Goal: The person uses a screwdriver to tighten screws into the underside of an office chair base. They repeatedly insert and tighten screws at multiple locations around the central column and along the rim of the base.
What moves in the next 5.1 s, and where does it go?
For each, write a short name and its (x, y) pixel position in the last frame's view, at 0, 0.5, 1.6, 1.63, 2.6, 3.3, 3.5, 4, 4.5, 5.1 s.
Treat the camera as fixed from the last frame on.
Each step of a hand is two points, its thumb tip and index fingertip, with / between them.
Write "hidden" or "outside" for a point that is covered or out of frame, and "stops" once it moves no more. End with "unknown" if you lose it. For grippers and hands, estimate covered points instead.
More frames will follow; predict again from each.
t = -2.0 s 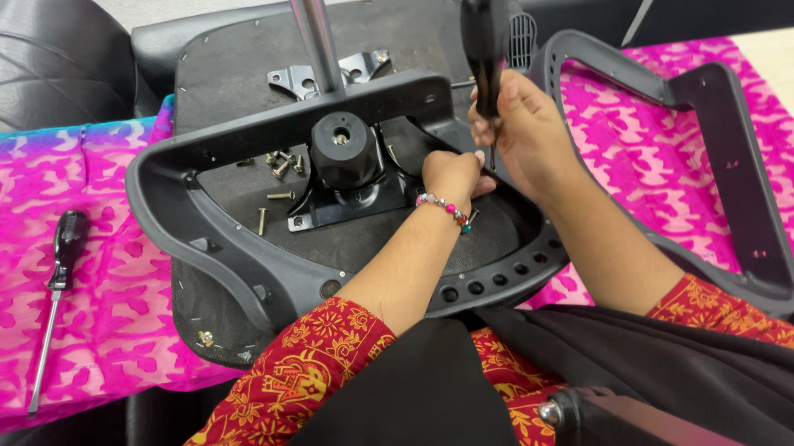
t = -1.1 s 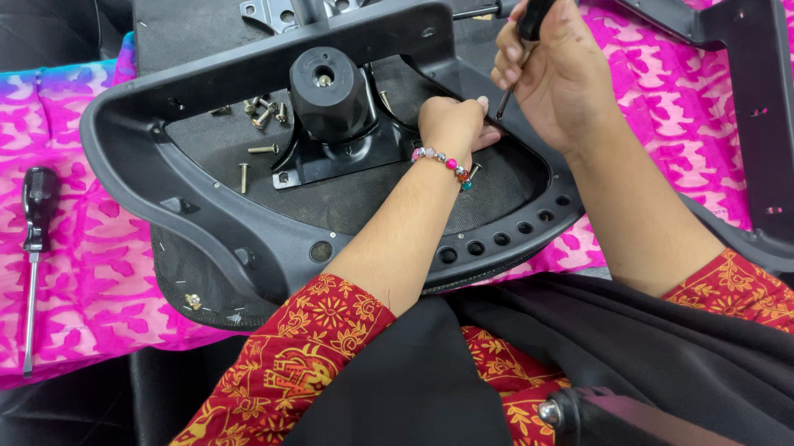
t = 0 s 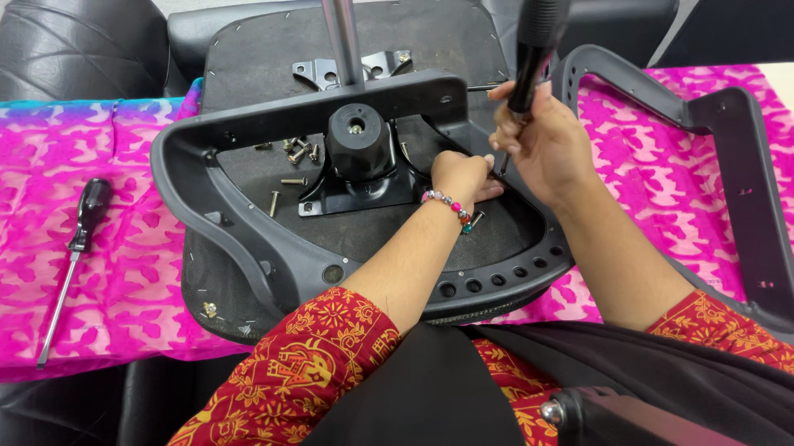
large screwdriver with ribbed black handle: (526, 81) (513, 90) (540, 70) (540, 68) (569, 108) (622, 101) (622, 100) (671, 114) (661, 123) (641, 107)
small silver screw: hidden hidden hidden hidden hidden (505, 198) (503, 198) (514, 156) (511, 126) (487, 157)
left hand: (490, 156)/(487, 167) (488, 158)/(488, 167) (488, 155)/(484, 165) (488, 155)/(485, 165) (492, 155)/(493, 167) (501, 168)/(492, 169) (502, 167)/(494, 169) (493, 156)/(495, 163) (481, 153)/(493, 173) (483, 136)/(493, 151)
right hand: (548, 77)/(496, 97) (529, 88)/(488, 113) (559, 81)/(503, 98) (558, 81)/(507, 95) (540, 122)/(529, 126) (605, 98)/(573, 115) (607, 101)/(571, 117) (654, 102)/(611, 108) (668, 109)/(623, 110) (640, 102)/(590, 117)

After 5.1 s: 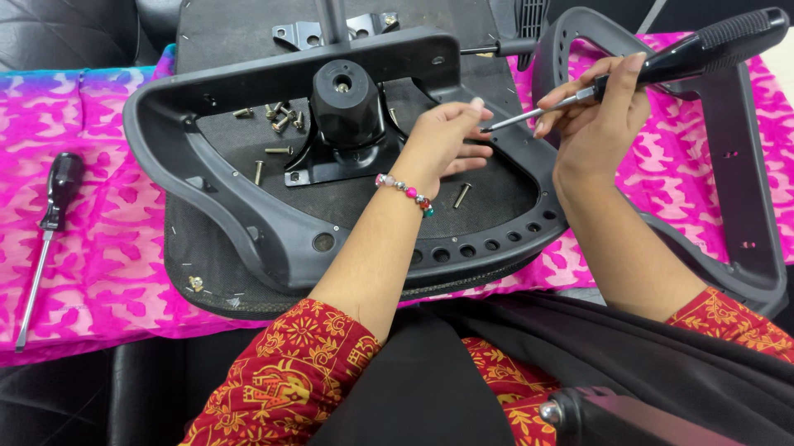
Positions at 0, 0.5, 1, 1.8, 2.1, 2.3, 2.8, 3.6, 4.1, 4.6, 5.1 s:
large screwdriver with ribbed black handle: (645, 72) (633, 71) (627, 66) (620, 66) (620, 66) (621, 65) (620, 66) (652, 124) (637, 108) (636, 113) (647, 111)
black plastic armrest frame with holes: (299, 230) (299, 230) (299, 230) (299, 230) (299, 230) (299, 230) (299, 230) (302, 229) (295, 247) stops
left hand: (476, 106)/(486, 123) (442, 126)/(445, 119) (334, 70)/(334, 57) (342, 94)/(339, 54) (345, 106)/(342, 65) (346, 106)/(345, 74) (463, 141)/(457, 124) (526, 178)/(535, 172) (531, 164)/(534, 160) (538, 168)/(530, 166) (538, 177)/(532, 177)
right hand: (645, 66)/(590, 83) (636, 60)/(584, 81) (621, 53)/(575, 76) (616, 51)/(570, 79) (615, 50)/(570, 79) (618, 51)/(572, 78) (610, 57)/(575, 76) (632, 108)/(602, 117) (622, 94)/(588, 107) (611, 103)/(587, 108) (615, 110)/(621, 104)

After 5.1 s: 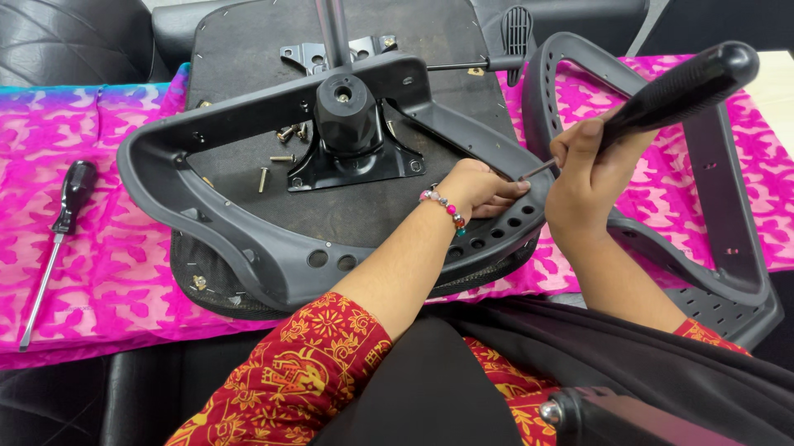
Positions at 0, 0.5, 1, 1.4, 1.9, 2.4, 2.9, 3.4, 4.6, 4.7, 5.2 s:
large screwdriver with ribbed black handle: (623, 121) (595, 125) (523, 126) (525, 105) (538, 107) (601, 122) (598, 125) (532, 108) (539, 104) (539, 104) (546, 94)
left hand: (528, 186)/(522, 187) (520, 182)/(516, 186) (520, 184)/(516, 188) (521, 184)/(512, 189) (520, 174)/(508, 180) (515, 168)/(510, 182) (519, 166)/(513, 181) (514, 167)/(510, 182) (505, 172)/(504, 182) (504, 173)/(505, 182) (508, 172)/(510, 185)
right hand: (592, 120)/(600, 115) (557, 127)/(600, 98) (514, 149)/(506, 137) (517, 134)/(530, 118) (553, 122)/(529, 108) (606, 134)/(614, 112) (604, 144)/(610, 118) (551, 117)/(532, 116) (557, 106)/(516, 122) (562, 99)/(517, 132) (568, 91)/(517, 122)

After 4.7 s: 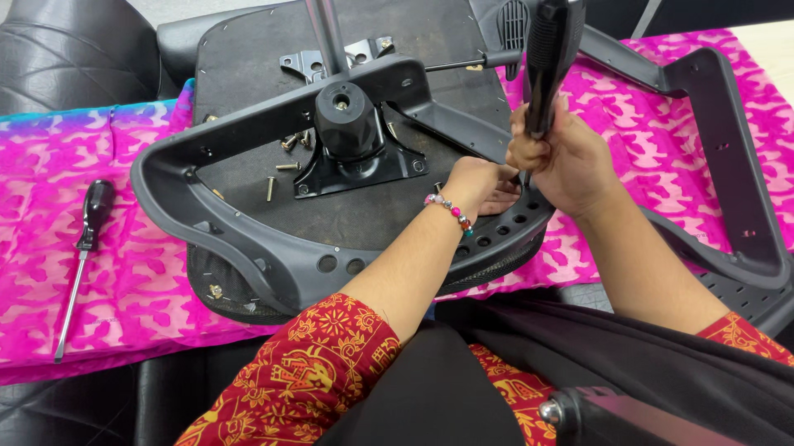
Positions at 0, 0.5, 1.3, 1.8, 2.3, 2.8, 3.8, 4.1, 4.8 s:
large screwdriver with ribbed black handle: (541, 102) (548, 90) (544, 76) (539, 86) (535, 91) (537, 90) (527, 96) (534, 90) (516, 97)
right hand: (564, 95)/(521, 131) (570, 86)/(521, 120) (561, 95)/(525, 101) (580, 86)/(521, 109) (564, 87)/(508, 113) (562, 87)/(517, 110) (551, 96)/(514, 113) (538, 103)/(535, 99) (543, 94)/(505, 114)

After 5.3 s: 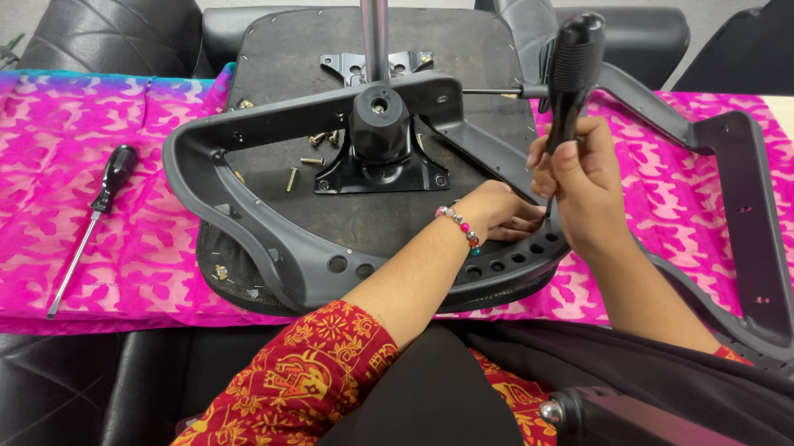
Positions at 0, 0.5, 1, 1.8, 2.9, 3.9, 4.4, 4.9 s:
large screwdriver with ribbed black handle: (564, 120) (537, 131) (551, 122) (544, 128) (572, 127) (607, 111) (630, 107) (640, 115)
left hand: (542, 212)/(539, 212) (552, 224)/(513, 187) (553, 226)/(529, 195) (547, 222)/(533, 220) (557, 216)/(533, 216) (552, 223)/(539, 219) (555, 222)/(527, 207) (551, 216)/(551, 198)
right hand: (566, 141)/(560, 136) (534, 150)/(546, 130) (552, 137)/(558, 123) (543, 149)/(543, 130) (599, 123)/(554, 127) (587, 130)/(572, 113) (613, 121)/(618, 108) (623, 123)/(630, 112)

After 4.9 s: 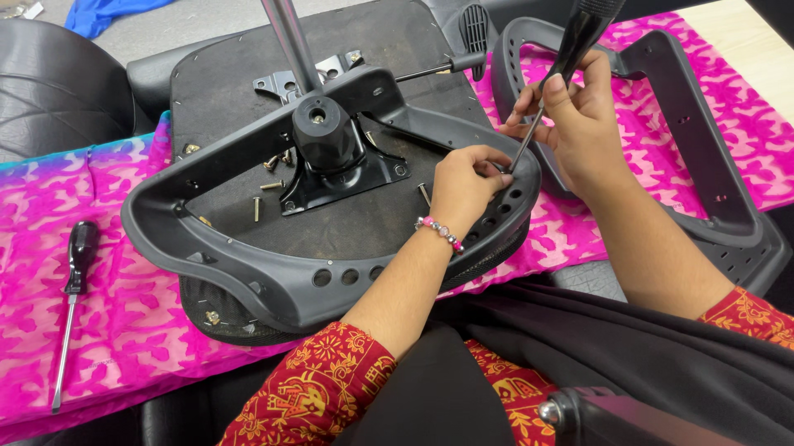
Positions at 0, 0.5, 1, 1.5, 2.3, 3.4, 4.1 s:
large screwdriver with ribbed black handle: (566, 64) (590, 59) (596, 98) (574, 104) (575, 104) (574, 97) (564, 86)
left hand: (511, 181)/(507, 164) (502, 176)/(501, 170) (376, 107)/(371, 110) (298, 109)/(291, 116) (317, 120)/(315, 120) (480, 219)/(468, 231) (494, 195)/(487, 209)
right hand: (552, 76)/(557, 63) (580, 65)/(582, 62) (568, 111)/(584, 90) (551, 113)/(566, 97) (554, 116)/(568, 96) (552, 112)/(559, 100) (546, 97)/(555, 88)

